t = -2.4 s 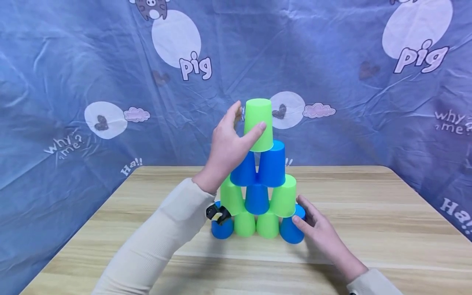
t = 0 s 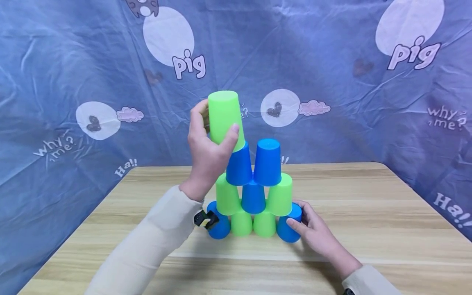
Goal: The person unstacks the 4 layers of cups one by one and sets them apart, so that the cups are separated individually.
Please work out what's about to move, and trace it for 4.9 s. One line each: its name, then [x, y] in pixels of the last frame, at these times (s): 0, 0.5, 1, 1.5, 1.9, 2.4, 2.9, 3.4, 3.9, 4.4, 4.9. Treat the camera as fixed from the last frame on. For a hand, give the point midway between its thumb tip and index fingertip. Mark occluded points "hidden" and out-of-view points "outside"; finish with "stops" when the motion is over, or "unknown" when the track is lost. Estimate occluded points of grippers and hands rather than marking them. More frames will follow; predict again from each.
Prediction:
green plastic cup: [226, 121] [198, 132] [186, 145] [173, 159] [162, 165] [164, 176] [165, 182] [165, 188] [163, 191] stops
left hand: [228, 112] [200, 125] [187, 140] [174, 155] [163, 162] [165, 175] [165, 181] [164, 187] [162, 191] stops

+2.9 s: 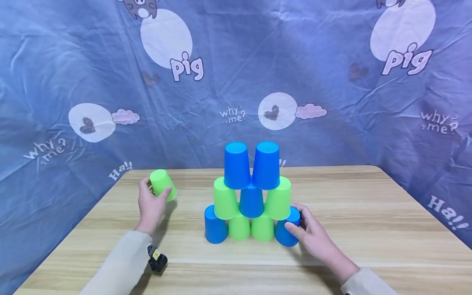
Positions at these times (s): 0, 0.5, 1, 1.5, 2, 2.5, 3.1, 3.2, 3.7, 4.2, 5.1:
green plastic cup: [163, 185] [162, 191] [161, 194] stops
left hand: [162, 184] [160, 190] [158, 195] [157, 197] [158, 197] [159, 178] [179, 168] [183, 168] [209, 162] [226, 160] [239, 160]

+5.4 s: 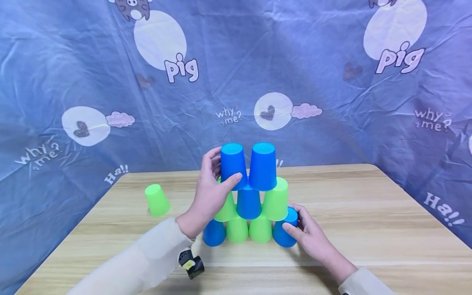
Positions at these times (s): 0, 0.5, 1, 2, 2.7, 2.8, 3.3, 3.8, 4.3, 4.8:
blue plastic cup: [233, 166] [233, 167] [229, 166] [198, 168] [148, 173] [140, 173] [110, 176] [105, 185] [109, 200] [119, 209]
left hand: [235, 161] [234, 161] [229, 160] [195, 163] [143, 169] [135, 169] [101, 173] [96, 183] [103, 199] [113, 207]

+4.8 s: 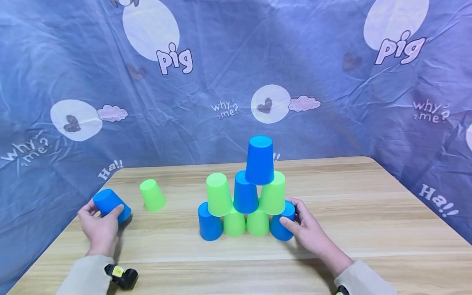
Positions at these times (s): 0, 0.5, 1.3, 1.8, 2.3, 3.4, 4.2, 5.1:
blue plastic cup: [112, 206] [117, 210] stops
left hand: [107, 204] [113, 208] [115, 213] [114, 215] [105, 202] [147, 173] [189, 163] [232, 158]

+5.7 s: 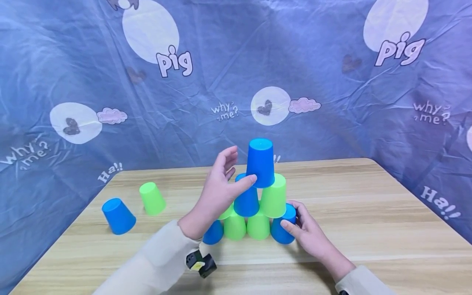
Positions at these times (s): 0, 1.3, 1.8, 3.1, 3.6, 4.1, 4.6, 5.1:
blue plastic cup: [260, 163] [260, 163] [261, 163] [263, 166] [257, 168] [243, 166] [230, 167] [211, 168]
left hand: [249, 161] [265, 158] [263, 158] [265, 162] [259, 164] [244, 161] [231, 163] [212, 165]

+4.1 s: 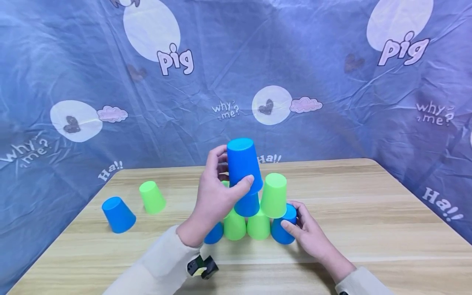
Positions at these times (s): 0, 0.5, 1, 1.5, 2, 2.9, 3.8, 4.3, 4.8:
blue plastic cup: [244, 166] [231, 167] [212, 167] [194, 170] [178, 175] [159, 190] [152, 201] [149, 210] [142, 216]
left hand: [245, 161] [232, 163] [212, 164] [192, 167] [176, 172] [157, 188] [151, 201] [147, 210] [138, 215]

